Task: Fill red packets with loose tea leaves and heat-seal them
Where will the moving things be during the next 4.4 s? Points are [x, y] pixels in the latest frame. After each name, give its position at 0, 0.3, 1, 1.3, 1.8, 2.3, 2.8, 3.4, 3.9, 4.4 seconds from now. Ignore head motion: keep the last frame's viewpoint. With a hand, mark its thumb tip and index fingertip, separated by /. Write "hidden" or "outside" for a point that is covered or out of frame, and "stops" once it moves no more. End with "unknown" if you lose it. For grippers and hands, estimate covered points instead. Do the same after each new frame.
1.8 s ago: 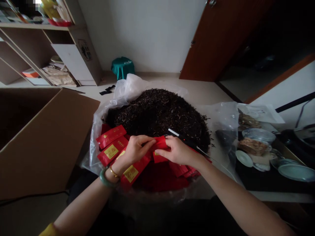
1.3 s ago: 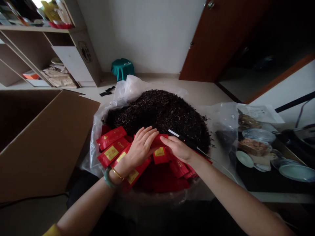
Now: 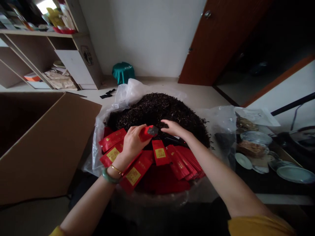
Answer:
red packet with gold label: [147, 133] [144, 131] [143, 129] [144, 130] [142, 131] [140, 129] [141, 129] [140, 129] [142, 129] [143, 133]
left hand: [149, 136]/[147, 126] [146, 134]/[143, 125] [146, 134]/[142, 125] [146, 135]/[142, 125] [147, 136]/[142, 124] [145, 132]/[139, 123] [145, 132]/[138, 121] [145, 132]/[138, 123] [146, 134]/[140, 123] [147, 136]/[141, 124]
right hand: [161, 129]/[160, 121] [153, 141]/[150, 123] unknown

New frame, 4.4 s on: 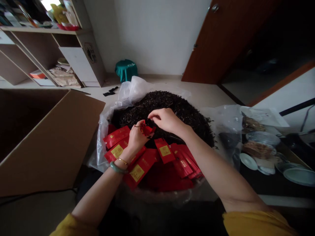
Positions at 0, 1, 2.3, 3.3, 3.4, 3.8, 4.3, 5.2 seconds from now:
red packet with gold label: [147, 130] [150, 133] [161, 130] [160, 148] [160, 149] [160, 145] [159, 145] [161, 157]
left hand: [151, 134]/[145, 122] [155, 137]/[149, 129] [149, 129]/[146, 138] [162, 138]/[159, 138] [164, 139]/[160, 138] [169, 147]/[166, 146] [168, 146]/[165, 145] [171, 154]/[166, 153]
right hand: [154, 119]/[146, 121] [156, 126]/[153, 122] [168, 129]/[169, 133] [165, 137]/[164, 139] [165, 138]/[164, 139] [172, 133]/[169, 130] [180, 140]/[179, 134] [169, 147]/[164, 142]

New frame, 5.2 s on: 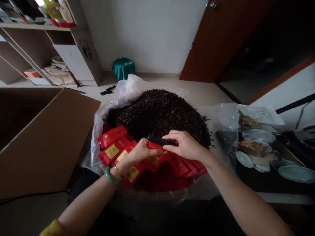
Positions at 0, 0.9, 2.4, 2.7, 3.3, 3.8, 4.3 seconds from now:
red packet with gold label: [155, 157] [153, 157] [157, 155] [155, 156] [130, 151] [131, 153] [129, 151]
small red packet with gold label: [164, 152] [164, 152] [164, 152] [164, 152] [160, 149] [153, 138] [153, 138]
black handheld heat sealer: [166, 141] [166, 142] [184, 133] stops
left hand: [165, 153]/[160, 152] [165, 155]/[163, 151] [158, 136]/[159, 143] [157, 135]/[157, 144] [141, 133]/[135, 140] [141, 136]/[140, 136] [153, 139]/[153, 136]
right hand: [164, 146]/[158, 141] [164, 148]/[159, 142] [158, 139]/[161, 140] [159, 138]/[160, 143] [161, 153]/[160, 135] [177, 153]/[171, 145] [177, 148]/[173, 148]

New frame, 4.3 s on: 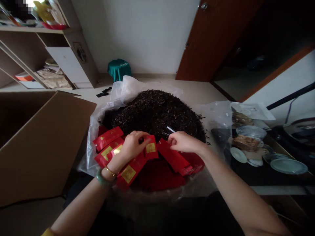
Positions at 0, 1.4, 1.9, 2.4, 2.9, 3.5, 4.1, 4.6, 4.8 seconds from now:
red packet with gold label: [170, 154] [170, 151] [166, 143] [162, 138] [162, 141] [160, 136] [159, 141] [159, 143] [156, 143]
left hand: [148, 139]/[149, 136] [160, 151]/[159, 151] [160, 146]/[158, 147] [160, 145]/[157, 157] [153, 142]/[155, 147] [145, 134]/[148, 133] [144, 134]/[149, 134] [144, 133]/[151, 137] [145, 136]/[147, 127]
right hand: [173, 147]/[169, 147] [176, 152]/[171, 149] [175, 138]/[170, 131] [173, 129]/[168, 123] [169, 134]/[175, 143] [166, 136]/[164, 137] [159, 150]/[151, 145] [164, 142]/[154, 140] [165, 136]/[151, 139]

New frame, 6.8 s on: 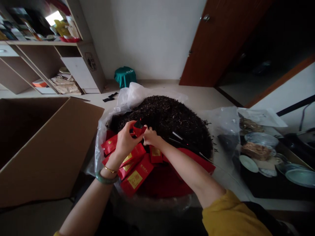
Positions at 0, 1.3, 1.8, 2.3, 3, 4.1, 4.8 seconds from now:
red packet with gold label: [138, 130] [142, 133] stops
left hand: [142, 133]/[137, 123] [145, 137]/[141, 126] [148, 138]/[143, 128] [147, 138]/[143, 130] [148, 137]/[142, 130] [147, 138]/[143, 128] [146, 135]/[142, 126]
right hand: [145, 144]/[139, 131] [147, 124]/[147, 118] [151, 130]/[147, 124] [146, 132]/[142, 125] [148, 131]/[143, 129] [147, 130]/[145, 134] [150, 121]/[146, 121]

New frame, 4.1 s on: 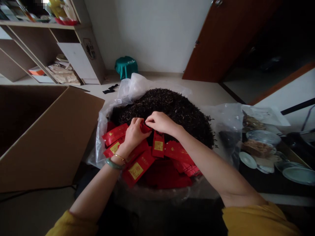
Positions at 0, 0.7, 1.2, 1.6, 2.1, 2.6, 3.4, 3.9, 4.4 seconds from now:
left hand: [149, 131]/[145, 121] [148, 128]/[144, 119] [148, 129]/[146, 120] [147, 129]/[145, 119] [147, 130]/[143, 116] [147, 130]/[142, 115] [147, 129]/[141, 113] [148, 130]/[143, 113] [147, 127]/[148, 116]
right hand: [149, 123]/[147, 127] [152, 114]/[148, 114] [149, 132]/[149, 125] [151, 132]/[149, 129] [147, 123]/[143, 120] [147, 124]/[141, 121] [149, 125]/[143, 120] [145, 124]/[143, 124] [149, 122]/[144, 113]

